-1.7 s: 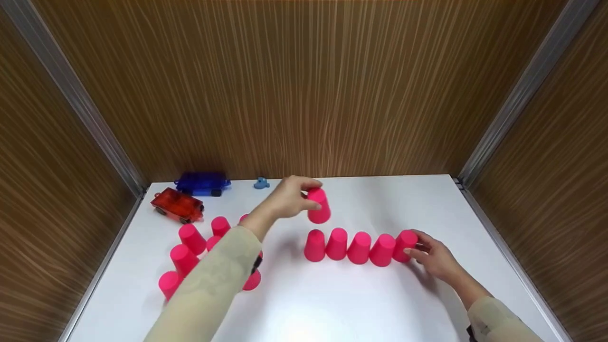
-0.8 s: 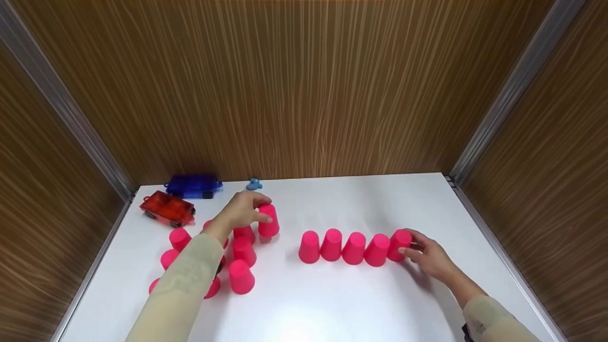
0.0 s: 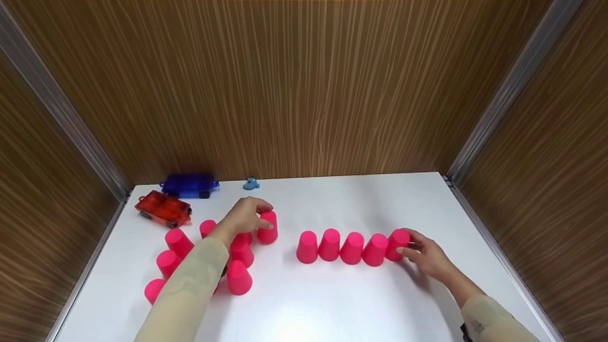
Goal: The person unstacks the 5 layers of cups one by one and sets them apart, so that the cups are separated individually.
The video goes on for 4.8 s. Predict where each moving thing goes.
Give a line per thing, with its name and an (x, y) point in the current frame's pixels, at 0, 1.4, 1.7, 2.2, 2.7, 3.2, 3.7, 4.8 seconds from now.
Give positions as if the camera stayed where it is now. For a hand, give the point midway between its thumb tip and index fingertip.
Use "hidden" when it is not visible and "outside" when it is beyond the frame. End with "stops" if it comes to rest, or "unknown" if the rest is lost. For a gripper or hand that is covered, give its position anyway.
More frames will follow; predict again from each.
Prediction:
pink plastic cup: (307, 247) (307, 247) (307, 247) (307, 247) (308, 247) (300, 250) (273, 251) (269, 247)
left hand: (278, 215) (290, 200) (306, 204) (313, 222) (313, 234) (305, 238) (278, 240) (276, 236)

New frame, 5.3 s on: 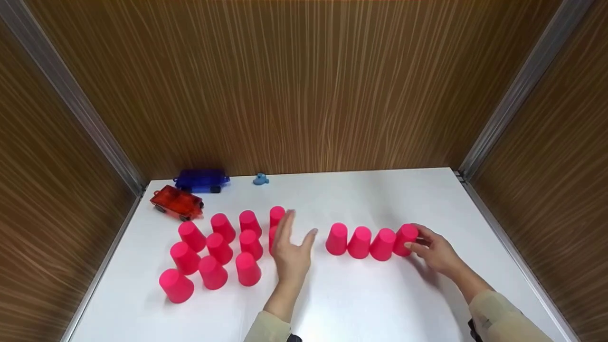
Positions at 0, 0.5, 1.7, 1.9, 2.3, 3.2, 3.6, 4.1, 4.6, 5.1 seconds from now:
pink plastic cup: (337, 239) (338, 238) (303, 248) (295, 252) (282, 259) (279, 263) stops
left hand: (309, 216) (345, 225) (310, 237) (302, 240) (288, 247) (285, 251) (285, 251) (285, 251) (286, 245) (337, 225)

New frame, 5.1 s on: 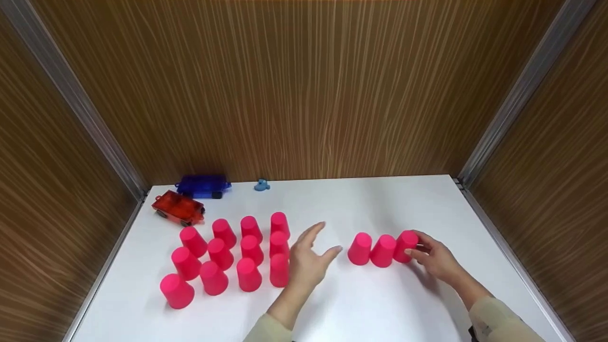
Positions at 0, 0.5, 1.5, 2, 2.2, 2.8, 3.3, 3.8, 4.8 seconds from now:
pink plastic cup: (360, 248) (360, 248) (359, 248) (322, 230) (318, 229) (318, 220) (307, 222) (303, 226) (305, 228)
left hand: (337, 231) (369, 231) (369, 236) (328, 217) (322, 215) (327, 208) (317, 211) (312, 216) (341, 200)

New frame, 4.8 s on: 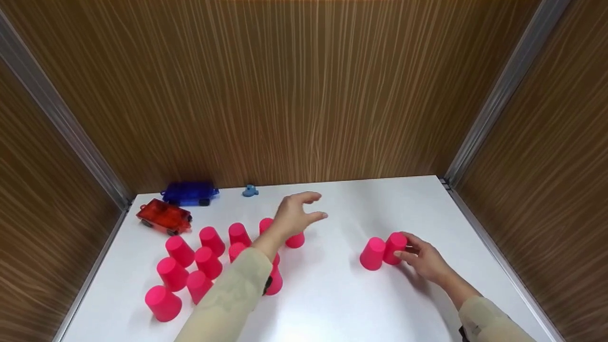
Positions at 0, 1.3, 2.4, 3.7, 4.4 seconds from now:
pink plastic cup: (372, 254) (374, 255) (315, 277) (301, 282) (301, 283)
pink plastic cup: (394, 248) (394, 248) (392, 248) (334, 246) (312, 251)
left hand: (329, 204) (384, 246) (323, 264) (308, 271) (309, 271)
right hand: (401, 241) (402, 241) (401, 241) (340, 238) (316, 242)

